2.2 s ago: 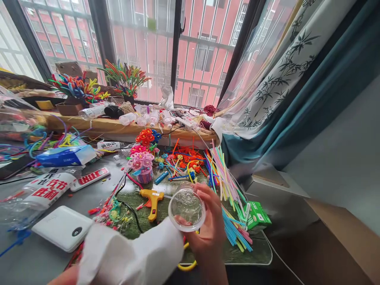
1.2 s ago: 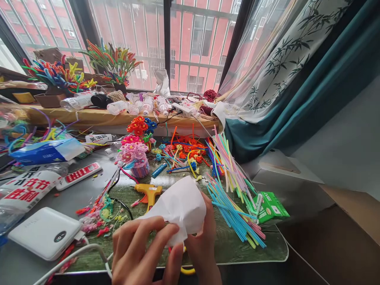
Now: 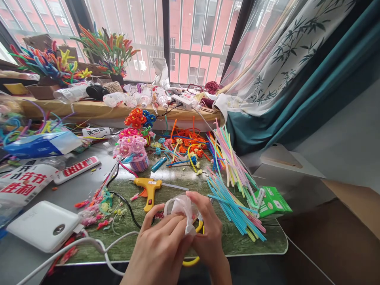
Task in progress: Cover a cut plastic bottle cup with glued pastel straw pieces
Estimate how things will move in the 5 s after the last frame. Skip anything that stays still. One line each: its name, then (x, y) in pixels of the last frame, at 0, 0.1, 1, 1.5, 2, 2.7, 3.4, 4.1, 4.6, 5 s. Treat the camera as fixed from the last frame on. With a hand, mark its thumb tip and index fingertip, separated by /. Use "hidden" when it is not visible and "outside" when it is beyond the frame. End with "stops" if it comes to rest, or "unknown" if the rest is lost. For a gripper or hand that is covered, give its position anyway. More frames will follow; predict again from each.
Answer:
clear cut plastic bottle cup: (183, 214) (183, 216) (184, 221) (184, 216) (190, 209) (189, 213) (185, 214) (187, 222) (180, 222) (178, 222)
white paper tissue: (182, 211) (183, 216) (190, 226) (189, 218) (203, 215) (196, 215) (191, 221) (179, 224) (186, 229) (183, 227)
left hand: (185, 233)/(188, 243) (186, 236)/(188, 246) (187, 250)/(189, 269) (188, 239)/(190, 257) (203, 232)/(204, 251) (191, 235)/(195, 247) (179, 243)/(191, 250) (176, 238)/(186, 245) (181, 249)/(191, 253) (175, 245)/(186, 249)
right hand: (187, 216)/(189, 197) (186, 217)/(188, 198) (179, 224)/(181, 210) (193, 201)/(181, 202) (204, 202)/(194, 201) (196, 215)/(191, 192) (194, 208)/(184, 199) (184, 208)/(180, 211) (191, 207)/(180, 200) (180, 235)/(180, 198)

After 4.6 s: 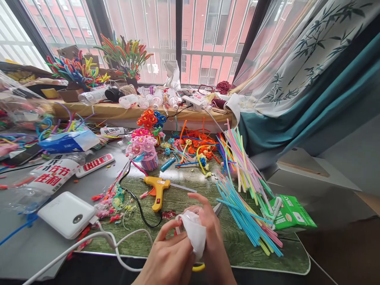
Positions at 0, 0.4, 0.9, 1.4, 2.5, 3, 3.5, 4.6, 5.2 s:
clear cut plastic bottle cup: (188, 223) (185, 224) (191, 224) (192, 224) (196, 230) (194, 230) (193, 231) (210, 201) (237, 199)
white paper tissue: (194, 232) (190, 229) (193, 244) (200, 240) (199, 231) (195, 229) (193, 240) hidden (182, 187)
left hand: (188, 252)/(198, 257) (181, 246)/(193, 252) (182, 254)/(196, 264) (180, 250)/(197, 255) (195, 240)/(200, 235) (191, 234)/(195, 245) (188, 250)/(199, 258) unknown
right hand: (199, 209)/(188, 201) (187, 237)/(188, 199) (193, 227)/(186, 217) (200, 220)/(188, 215) (204, 210)/(189, 216) (200, 209)/(190, 216) (206, 212)/(191, 212) (208, 213)/(211, 185) (224, 195)/(249, 190)

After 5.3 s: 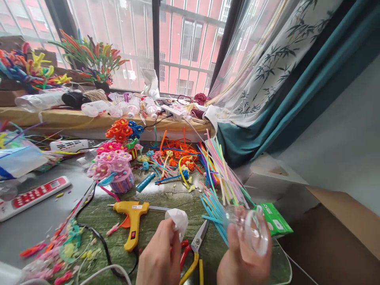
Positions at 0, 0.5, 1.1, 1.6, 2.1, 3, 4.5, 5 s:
clear cut plastic bottle cup: (248, 229) (250, 221) (190, 220) (172, 229) (173, 229) (174, 244) (163, 230) (164, 233)
white paper tissue: (177, 222) (221, 239) (228, 261) stops
left hand: (174, 234)/(181, 231) (223, 264)/(226, 249) (164, 247)/(173, 247) (145, 243)/(151, 231) (154, 235)/(157, 229) (170, 249)/(174, 224) (167, 245)/(169, 229) (166, 249)/(171, 235)
right hand: (232, 223)/(259, 215) (236, 219)/(252, 209) (181, 228)/(196, 204) (164, 241)/(176, 211) (167, 240)/(178, 210) (166, 261)/(187, 222) (190, 227)/(188, 217) (190, 229)/(186, 221)

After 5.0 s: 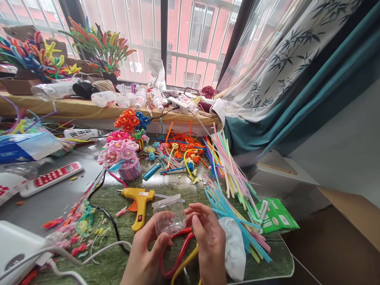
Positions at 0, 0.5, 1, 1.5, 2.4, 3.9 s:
left hand: (171, 231)/(175, 220) (174, 233)/(174, 214) (175, 234)/(161, 206) (173, 231)/(166, 207) (170, 235)/(163, 233) (160, 226)/(162, 220)
right hand: (194, 215)/(190, 208) (185, 226)/(180, 207) (183, 229)/(180, 200) (169, 241)/(180, 200) (169, 232)/(173, 209) (194, 229)/(201, 210)

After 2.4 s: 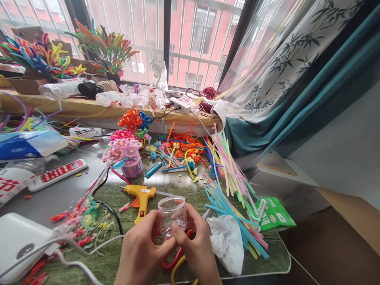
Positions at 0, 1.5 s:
left hand: (171, 230)/(164, 228) (162, 220)/(164, 214)
right hand: (171, 226)/(174, 205) (194, 224)/(201, 206)

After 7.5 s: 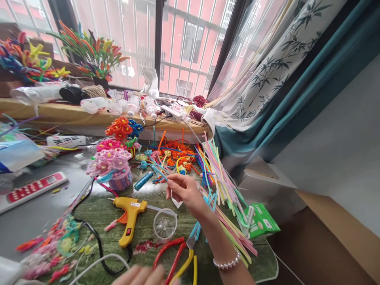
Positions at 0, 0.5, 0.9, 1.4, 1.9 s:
light blue straw: (160, 173) (163, 174) (161, 181) (162, 182) (174, 182)
right hand: (166, 182)/(160, 185) (171, 183)/(163, 186) (167, 188)/(159, 190) (169, 190)/(166, 182) (184, 180)/(182, 179)

